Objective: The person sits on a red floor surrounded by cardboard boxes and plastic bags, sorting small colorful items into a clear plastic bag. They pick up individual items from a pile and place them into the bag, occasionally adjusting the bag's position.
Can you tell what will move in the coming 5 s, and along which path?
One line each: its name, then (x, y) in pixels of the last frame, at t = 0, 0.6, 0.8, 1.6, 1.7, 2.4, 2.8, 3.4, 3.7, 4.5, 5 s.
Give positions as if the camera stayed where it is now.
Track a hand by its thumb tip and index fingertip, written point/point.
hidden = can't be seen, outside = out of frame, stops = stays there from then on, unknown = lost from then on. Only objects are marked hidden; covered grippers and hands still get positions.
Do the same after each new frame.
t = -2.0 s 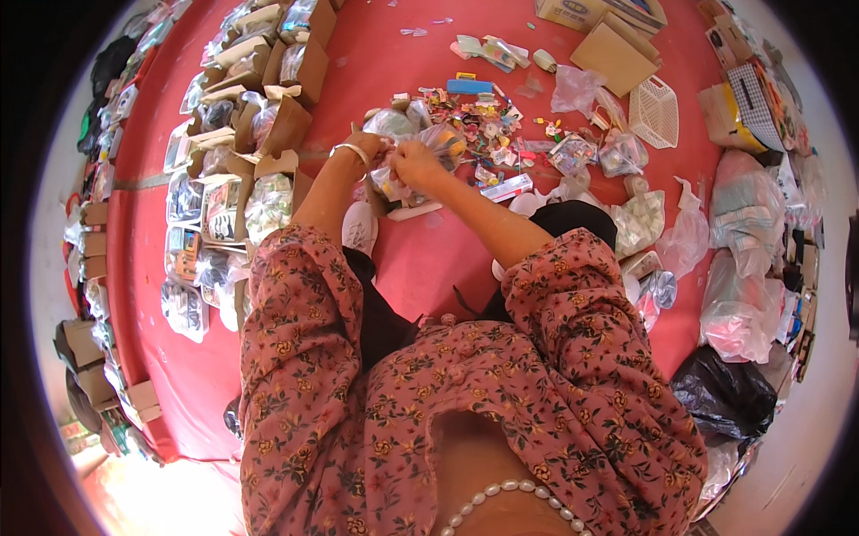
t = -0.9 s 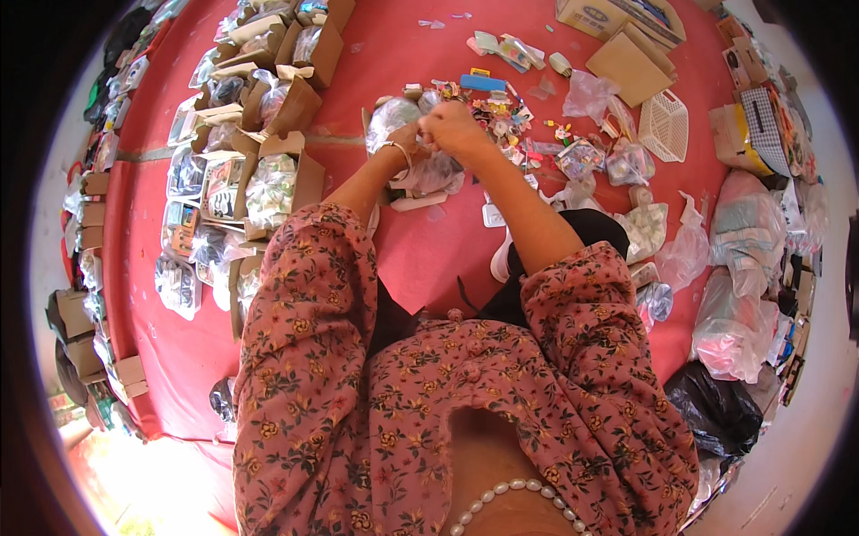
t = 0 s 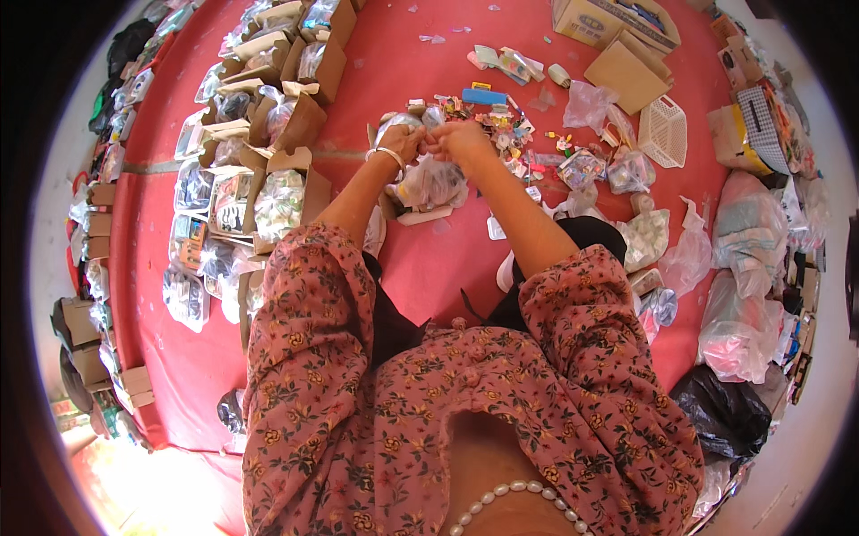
left hand: (426, 125)/(425, 144) (421, 163)/(411, 136) (426, 170)/(421, 144) (404, 150)/(411, 141) (407, 150)/(412, 140) (407, 122)/(413, 134) (394, 126)/(397, 135) (387, 134)/(388, 136) (397, 121)/(402, 126) (433, 149)/(433, 141) (434, 154)/(428, 154)
right hand: (437, 133)/(431, 136) (444, 139)/(439, 143) (437, 139)/(434, 144) (449, 141)/(446, 145) (448, 141)/(446, 146) (451, 139)/(449, 147) (446, 144)/(446, 148) (447, 158)/(446, 159) (449, 153)/(450, 153) (439, 153)/(444, 160) (440, 154)/(444, 151)

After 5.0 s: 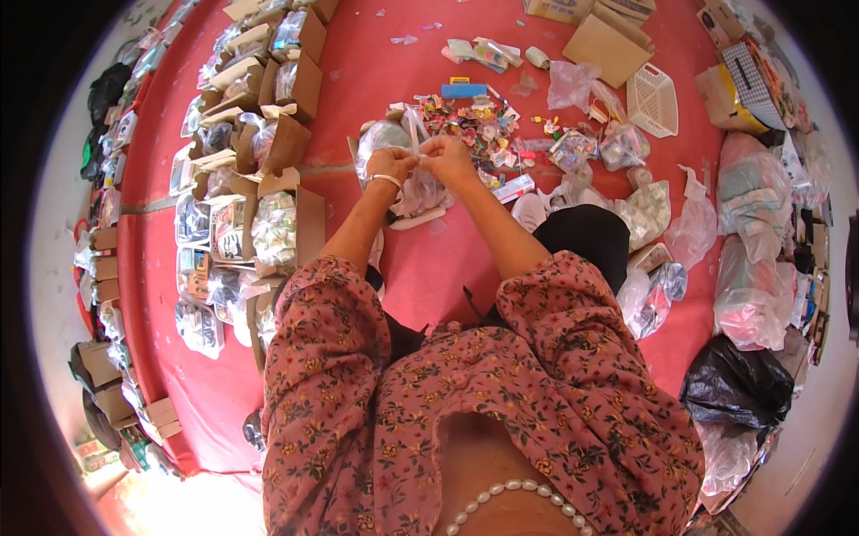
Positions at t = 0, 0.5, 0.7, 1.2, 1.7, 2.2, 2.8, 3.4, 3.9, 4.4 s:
left hand: (416, 159)/(411, 161) (413, 166)/(410, 167) (416, 165)/(411, 168) (416, 169)/(412, 171) (425, 169)/(420, 171) (422, 171)/(419, 171) (422, 169)/(421, 171) (424, 170)/(422, 169) (425, 170)/(422, 169) (394, 162)/(394, 159)
right hand: (422, 159)/(425, 155) (420, 165)/(421, 163) (422, 163)/(425, 161) (427, 171)/(429, 173) (436, 164)/(437, 164) (435, 167)/(437, 162) (436, 165)/(439, 163) (434, 166)/(434, 169) (429, 170)/(432, 164) (437, 169)/(438, 165)

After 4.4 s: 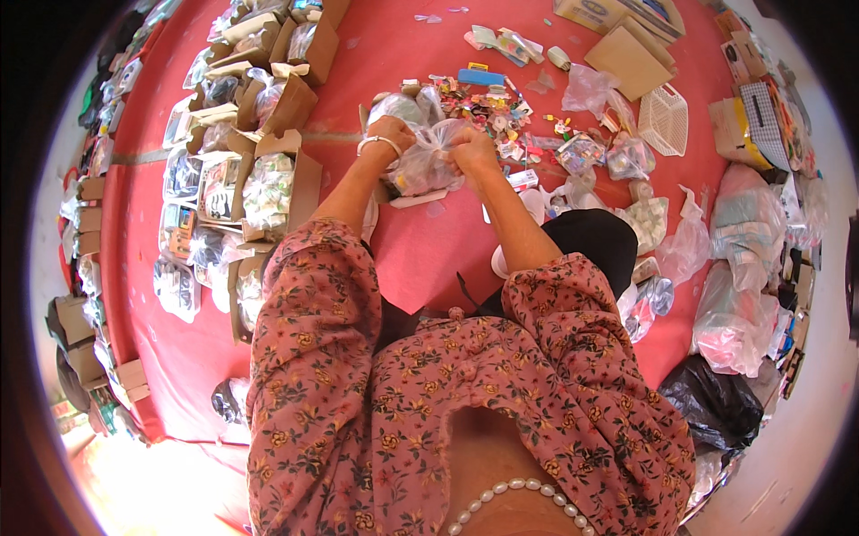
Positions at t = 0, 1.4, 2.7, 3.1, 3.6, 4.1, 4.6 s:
clear plastic bag filled with colorful items: (425, 159) (444, 114) (390, 112) (187, 214) (242, 331) (246, 307) (252, 304)
left hand: (404, 135)/(403, 132) (402, 81)/(398, 98) (366, 69)/(363, 68) (173, 202)/(171, 213) (229, 331)/(222, 327) (241, 316)/(235, 309) (246, 315)/(240, 312)
right hand: (448, 149)/(450, 144) (495, 90)/(494, 100) (463, 88)/(433, 105) (453, 103)/(443, 110) (442, 125)/(435, 129) (433, 137)/(427, 144) (424, 144)/(420, 150)

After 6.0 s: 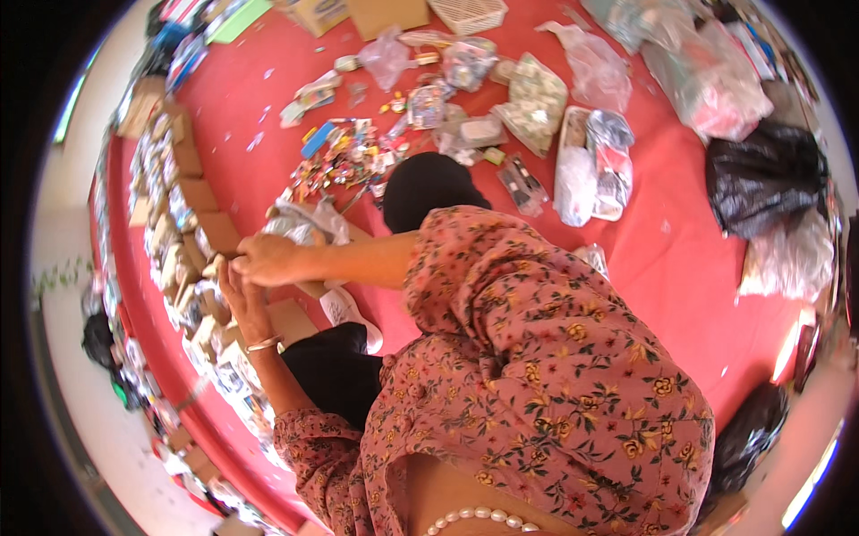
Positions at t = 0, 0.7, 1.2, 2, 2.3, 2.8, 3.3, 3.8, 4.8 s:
stack of white plastic bags: hidden hidden hidden (454, 408) (460, 391) (445, 386) (402, 370) (403, 367) (394, 374)
left hand: (240, 279)/(234, 260) (216, 270)/(226, 252) (211, 284)/(218, 262) (443, 428)/(443, 423) (468, 390)/(459, 384) (433, 399)/(420, 397) (390, 395)/(388, 391) (373, 392)/(375, 395) (386, 364)/(393, 377)
right hand: (241, 268)/(249, 264) (227, 252)/(232, 245) (568, 207)/(569, 182) (303, 244)/(301, 236) (343, 261)/(341, 254) (348, 258)/(346, 250) (351, 257)/(347, 247) (351, 256)/(346, 247) (360, 256)/(353, 250)

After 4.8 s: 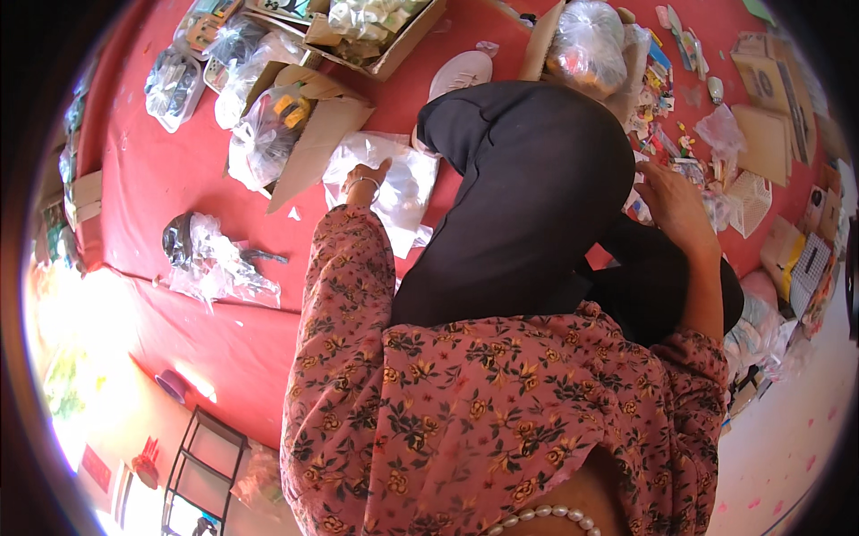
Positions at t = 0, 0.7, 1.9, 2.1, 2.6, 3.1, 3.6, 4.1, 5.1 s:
empty translucent plastic bag: hidden (308, 233) (775, 105) (797, 115) (767, 144) (735, 114) (765, 99) (765, 130) (755, 144)
left hand: (381, 162)/(361, 174) (284, 236)/(294, 220) unknown
right hand: (644, 187)/(641, 168) (647, 180)/(647, 163) (800, 127)/(790, 103) (825, 150)/(821, 132) (800, 151)/(796, 142) (807, 166)/(803, 166) (792, 142)/(770, 135) (815, 166)/(808, 175) (806, 159)/(790, 155)

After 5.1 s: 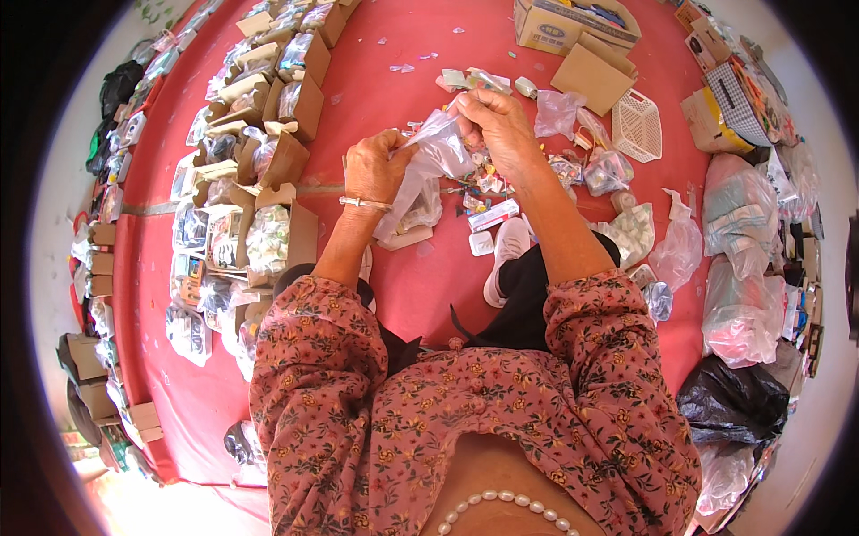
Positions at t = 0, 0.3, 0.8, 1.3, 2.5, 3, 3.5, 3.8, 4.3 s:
empty translucent plastic bag: (429, 154) (418, 164) (385, 128) (443, 139) (406, 161) (404, 197) (443, 143) (432, 139) (429, 165)
small torn plastic scrap: hidden (544, 60) hidden hidden (424, 251) stops
left hand: (414, 146)/(403, 148) (392, 146)/(386, 144) (372, 132)/(378, 111) (433, 145)/(436, 129) (373, 130)/(408, 110) (368, 129)/(440, 124) (415, 149)/(426, 125) (395, 147)/(398, 126) (394, 155)/(396, 135)
right hand: (462, 98)/(454, 118) (534, 70)/(521, 81) (452, 156)/(452, 155) (452, 115)/(452, 100) (435, 141)/(421, 129) (406, 145)/(416, 96) (478, 103)/(472, 82) (486, 94)/(494, 57) (461, 128)/(453, 117)

